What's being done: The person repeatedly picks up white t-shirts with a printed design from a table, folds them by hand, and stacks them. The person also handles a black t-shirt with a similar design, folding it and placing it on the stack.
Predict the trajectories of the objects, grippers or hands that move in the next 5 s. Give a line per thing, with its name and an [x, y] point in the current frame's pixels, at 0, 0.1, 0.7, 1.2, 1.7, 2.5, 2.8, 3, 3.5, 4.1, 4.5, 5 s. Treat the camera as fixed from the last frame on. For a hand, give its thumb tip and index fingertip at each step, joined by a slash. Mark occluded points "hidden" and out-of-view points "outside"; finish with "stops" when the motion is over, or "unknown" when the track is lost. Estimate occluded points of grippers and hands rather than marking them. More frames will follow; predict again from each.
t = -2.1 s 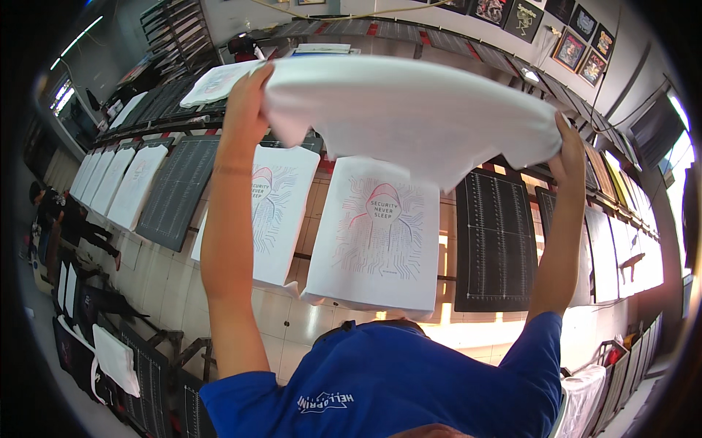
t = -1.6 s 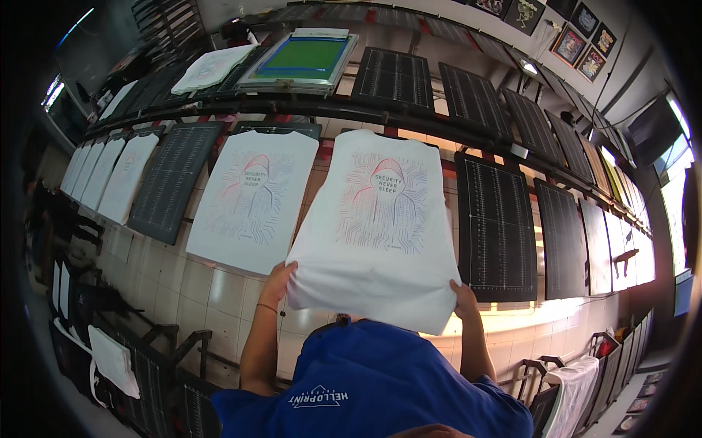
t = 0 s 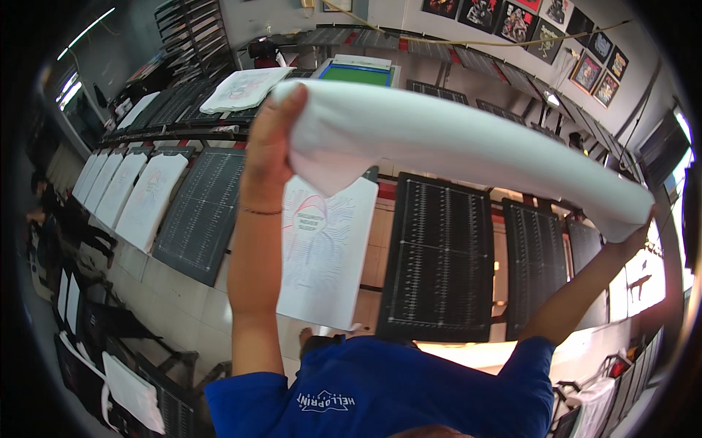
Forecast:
white printed t-shirt: [461, 142] [401, 160] [301, 141] [292, 244] [304, 249] [289, 173] [204, 121] [154, 161] [204, 165] [229, 239] [261, 233] [207, 217]
left hand: [291, 86]/[318, 84] [186, 78]/[220, 71] [169, 90]/[180, 88] [213, 275]/[219, 275] [229, 295]/[233, 294] [187, 162]/[199, 158] [87, 132]/[97, 121] [66, 131]/[75, 119] [121, 115]/[130, 112] [168, 267]/[176, 271] [155, 272]/[158, 276] [121, 230]/[129, 235]
right hand: [647, 205]/[634, 184] [647, 188]/[626, 164] [453, 98]/[441, 97] [365, 309]/[362, 305] [365, 328]/[368, 326] [417, 178]/[401, 175] [371, 45]/[359, 49] [109, 86]/[149, 76] [244, 72]/[250, 82] [281, 310]/[287, 310] [265, 299]/[272, 300] [151, 252]/[162, 257]

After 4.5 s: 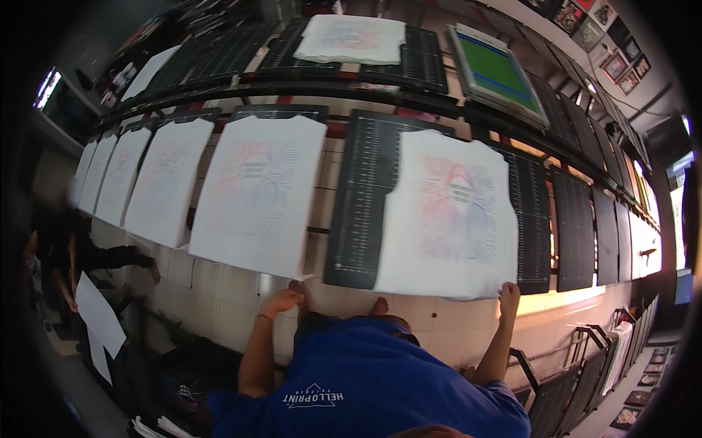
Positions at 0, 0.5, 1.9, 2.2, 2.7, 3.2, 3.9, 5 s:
white printed t-shirt: [258, 195] [258, 194] [149, 114] [111, 123] [155, 191] [165, 187] [154, 182] [89, 132]
left hand: [302, 296]/[302, 298] [196, 245]/[209, 248] [88, 104]/[94, 103] [65, 148]/[72, 142] [126, 226]/[131, 227] [130, 238]/[136, 238] [118, 205]/[124, 205] [45, 150]/[48, 146]
right hand: [502, 286]/[502, 285] [301, 273]/[310, 272] [146, 45]/[155, 47] [115, 112]/[125, 105] [176, 239]/[182, 240] [193, 259]/[201, 262] [184, 216]/[191, 217] [67, 82]/[76, 78]

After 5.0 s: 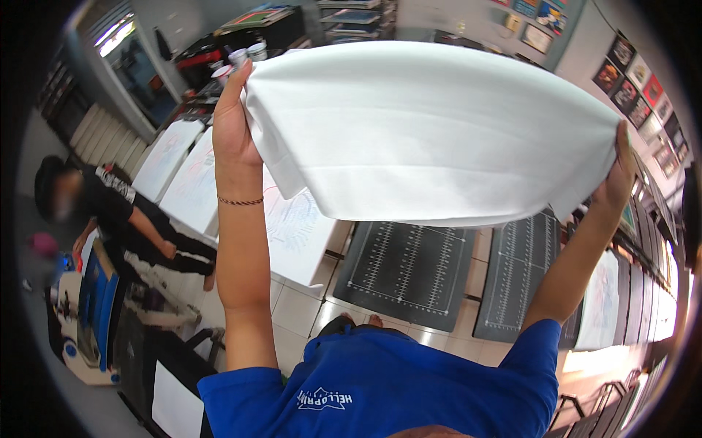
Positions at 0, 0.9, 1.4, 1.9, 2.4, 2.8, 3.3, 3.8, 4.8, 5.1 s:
white printed t-shirt: [428, 137] [278, 97] [288, 205] [298, 212] [295, 217] [301, 208] [284, 184] [273, 84] [347, 221] [357, 224]
left hand: [245, 64]/[267, 62] [183, 69]/[188, 65] [216, 221]/[219, 220] [221, 239]/[222, 240] [217, 242]/[221, 244] [227, 238]/[237, 243] [212, 162]/[219, 162] [145, 57]/[162, 54] [252, 225]/[255, 229] [258, 254]/[255, 259]
right hand: [621, 122]/[602, 113] [374, 44]/[372, 53] [330, 252]/[334, 252] [329, 284]/[335, 281] [336, 296]/[338, 296] [330, 269]/[329, 271] [357, 195]/[349, 193] [508, 50]/[481, 42] [412, 290]/[411, 290] [404, 320]/[403, 322]

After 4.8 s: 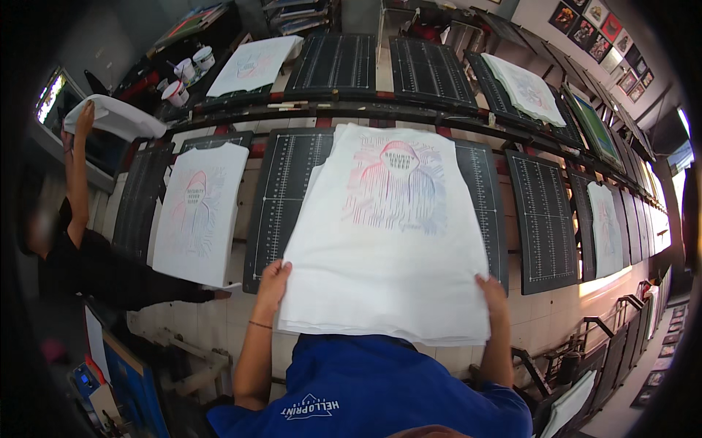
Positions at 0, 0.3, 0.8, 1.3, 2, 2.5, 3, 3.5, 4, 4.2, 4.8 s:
white printed t-shirt: [386, 224] [384, 219] [369, 213] stops
white printed t-shirt: [253, 66] [253, 66] [253, 66] [253, 66] [251, 73] [238, 73] [238, 52] [252, 30] [239, 10] outside [385, 177]
left hand: [290, 265]/[294, 267] [297, 289]/[295, 294] [262, 228]/[263, 230] [265, 231]/[253, 228] [257, 217]/[249, 215] [254, 216]/[248, 214] [253, 213]/[247, 211] [253, 214]/[247, 212] [258, 180]/[246, 169] [304, 108]/[289, 94] outside
right hand: [478, 277]/[473, 276] [461, 301]/[458, 303] [319, 102]/[321, 108] [281, 74]/[287, 84] [275, 72]/[280, 77] [251, 44]/[251, 47] [242, 19]/[239, 23] outside outside unknown

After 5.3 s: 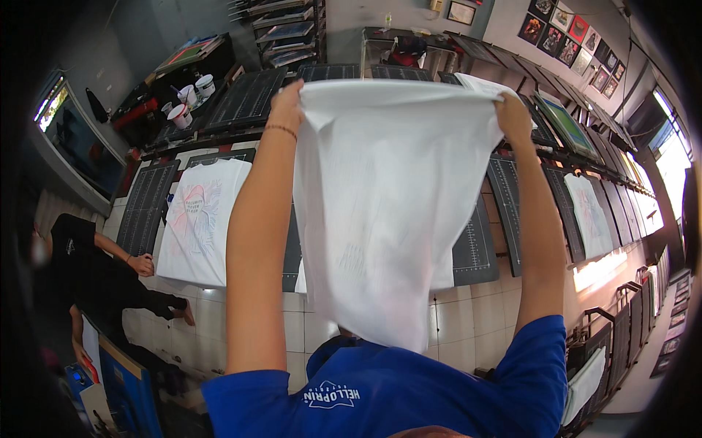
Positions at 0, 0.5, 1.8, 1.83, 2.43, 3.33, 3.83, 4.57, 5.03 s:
white printed t-shirt: [200, 222] [200, 222] [195, 227] [197, 227] [207, 234] [115, 134] [347, 99] [379, 194] [376, 219]
left hand: [303, 77]/[301, 81] [252, 154]/[257, 152] [236, 284]/[234, 285] [222, 282]/[221, 283] [167, 286]/[180, 279] [97, 153]/[107, 140] [232, 58]/[229, 62] [277, 213]/[268, 202] [303, 287]/[295, 278]
right hand: [498, 98]/[501, 95] [551, 208]/[546, 189] [374, 304]/[377, 298] [352, 295]/[354, 290] [234, 292]/[242, 299] [295, 75]/[277, 73] [484, 58]/[474, 63] [490, 210]/[486, 206] [448, 280]/[445, 279]

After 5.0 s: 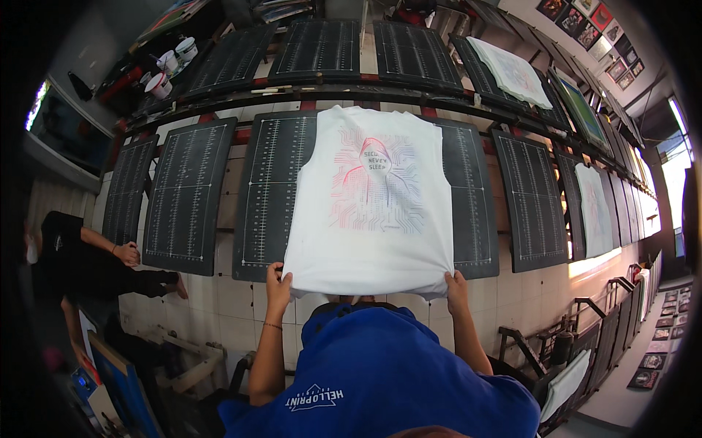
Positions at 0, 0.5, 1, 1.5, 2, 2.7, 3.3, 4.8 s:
white printed t-shirt: [373, 203] [373, 193] [375, 187] [375, 192] [376, 195] [369, 199] [368, 199] [375, 201]
left hand: [290, 275]/[282, 265] [293, 184]/[292, 180] [322, 118]/[316, 119] [325, 114]/[318, 114] [301, 228]/[290, 227] [300, 232]/[304, 235] [293, 240]/[300, 239] [290, 259]/[293, 260]
right hand: [447, 273]/[444, 271] [440, 180]/[444, 182] [431, 133]/[438, 134] [443, 135]/[445, 135] [445, 244]/[455, 242] [443, 245]/[442, 245] [313, 247]/[314, 214] [442, 263]/[457, 261]

